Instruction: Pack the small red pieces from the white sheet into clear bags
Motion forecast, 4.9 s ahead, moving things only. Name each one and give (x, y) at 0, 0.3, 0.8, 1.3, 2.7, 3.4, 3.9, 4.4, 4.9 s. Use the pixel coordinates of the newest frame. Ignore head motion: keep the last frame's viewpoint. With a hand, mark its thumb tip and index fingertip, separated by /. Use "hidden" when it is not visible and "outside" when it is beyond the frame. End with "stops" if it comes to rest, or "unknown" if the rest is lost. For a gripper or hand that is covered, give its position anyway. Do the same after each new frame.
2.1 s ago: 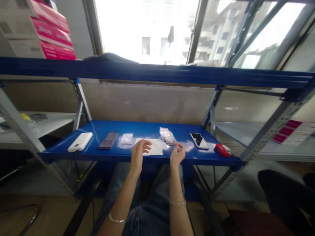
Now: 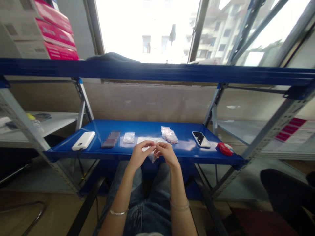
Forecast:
small clear zip bag: (153, 155) (151, 153) (152, 153) (148, 150) (150, 148) (152, 142) (144, 145) (145, 145) (156, 143)
left hand: (154, 146)/(154, 144) (153, 146)/(153, 141) (154, 147)/(153, 146) (148, 142)/(149, 143) (149, 148)/(152, 142) (138, 144)/(144, 142) unknown
right hand: (154, 145)/(154, 149) (153, 144)/(152, 149) (152, 144)/(153, 148) (148, 143)/(149, 147) (151, 140)/(150, 140) (146, 142)/(160, 137) (135, 149)/(153, 135) (136, 149)/(153, 135) (150, 141)/(165, 134)

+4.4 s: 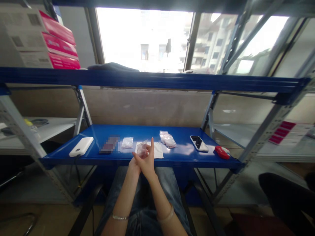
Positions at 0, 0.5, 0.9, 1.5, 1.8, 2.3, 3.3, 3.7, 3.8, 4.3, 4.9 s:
small clear zip bag: (144, 150) (155, 148) (168, 148) (173, 151) (171, 152) (164, 148) (150, 143) (151, 142) (151, 143) (151, 146) (150, 148)
bunch of small red pieces: (142, 155) (144, 161) hidden hidden hidden hidden hidden hidden hidden hidden hidden
left hand: (142, 149)/(144, 145) (147, 156)/(145, 155) (153, 142)/(154, 150) (159, 147)/(158, 148) (158, 147)/(158, 147) (159, 150)/(159, 155) (146, 146)/(144, 153) (144, 146)/(143, 152) (145, 146)/(144, 152) (146, 146)/(145, 148) (146, 146)/(145, 147)
right hand: (134, 154)/(151, 139) (148, 146)/(163, 139) (173, 143)/(174, 143) (178, 148)/(177, 148) (174, 149)/(174, 148) (168, 145)/(165, 143) (152, 150)/(155, 154) (154, 148)/(157, 153) (154, 149)/(157, 153) (155, 150)/(155, 153) (153, 149)/(152, 152)

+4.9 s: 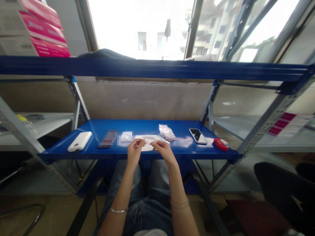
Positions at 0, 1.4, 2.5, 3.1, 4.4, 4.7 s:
small clear zip bag: (149, 142) (152, 141) (153, 140) (137, 135) (127, 136) (126, 137)
left hand: (145, 140)/(144, 141) (151, 145)/(150, 146) (149, 144)/(149, 139) (133, 141)/(131, 136) (124, 140)/(124, 135) (142, 143)/(145, 138)
right hand: (152, 142)/(152, 145) (152, 145)/(152, 146) (150, 146)/(148, 148) (141, 147)/(144, 137) (141, 144)/(138, 137) (163, 143)/(165, 137)

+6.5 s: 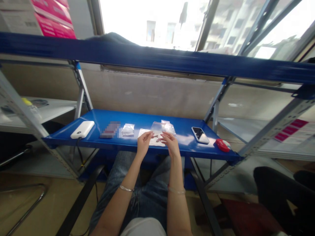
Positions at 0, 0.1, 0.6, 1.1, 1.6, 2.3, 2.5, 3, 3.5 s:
small clear zip bag: (157, 130) (154, 127) (152, 138) (153, 143) (154, 145) (153, 145) (149, 141) (146, 140) (147, 137)
left hand: (153, 134)/(153, 132) (150, 133)/(150, 131) (147, 136)/(148, 132) (158, 141)/(152, 146) (157, 143)/(152, 148) (154, 138)/(151, 144) (147, 135)/(146, 141) (144, 136)/(149, 134) (144, 138)/(149, 132)
right hand: (162, 136)/(163, 133) (164, 134)/(164, 132) (160, 140)/(158, 141) (154, 141)/(155, 144) (155, 142)/(154, 145) (153, 136)/(154, 142) (149, 135)/(151, 141) (147, 135)/(149, 141) (148, 131)/(145, 133)

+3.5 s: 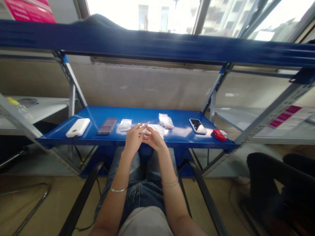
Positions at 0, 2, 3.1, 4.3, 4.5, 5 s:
small clear zip bag: (145, 131) (151, 129) (172, 130) (160, 127) (157, 130) (151, 122)
left hand: (142, 132)/(147, 126) (137, 132)/(137, 134) (155, 128)/(154, 129) (154, 123)/(155, 126) (152, 124)/(153, 126) (147, 127)/(147, 128)
right hand: (145, 125)/(143, 127) (143, 127)/(155, 122) (176, 126)/(178, 126) (159, 128)/(158, 127) (155, 130)/(154, 131) (153, 131)/(152, 133)

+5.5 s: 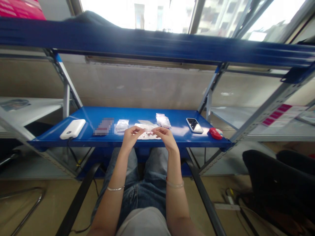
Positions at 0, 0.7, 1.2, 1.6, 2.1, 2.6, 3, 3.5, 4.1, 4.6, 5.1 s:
small clear zip bag: (147, 126) (148, 128) (149, 129) (148, 129) (148, 128) (142, 125) (128, 122) (123, 126) stops
small clear zip bag: hidden hidden hidden hidden hidden hidden hidden (164, 123) (165, 123) (166, 123) (153, 131)
left hand: (145, 129)/(144, 132) (146, 130)/(147, 131) (146, 130)/(148, 131) (147, 130)/(147, 131) (148, 129)/(150, 129) (141, 128)/(143, 126) (125, 128)/(122, 119) (121, 132)/(118, 125) (141, 132)/(139, 124) (142, 131)/(141, 125) (148, 129)/(148, 125)
right hand: (153, 131)/(152, 131) (154, 131)/(153, 133) (152, 131)/(152, 133) (150, 132)/(150, 133) (148, 131)/(148, 131) (146, 130)/(142, 128) (131, 133)/(133, 122) (125, 139)/(120, 134) (164, 130)/(163, 127) (169, 127)/(168, 127) (156, 132)/(155, 132)

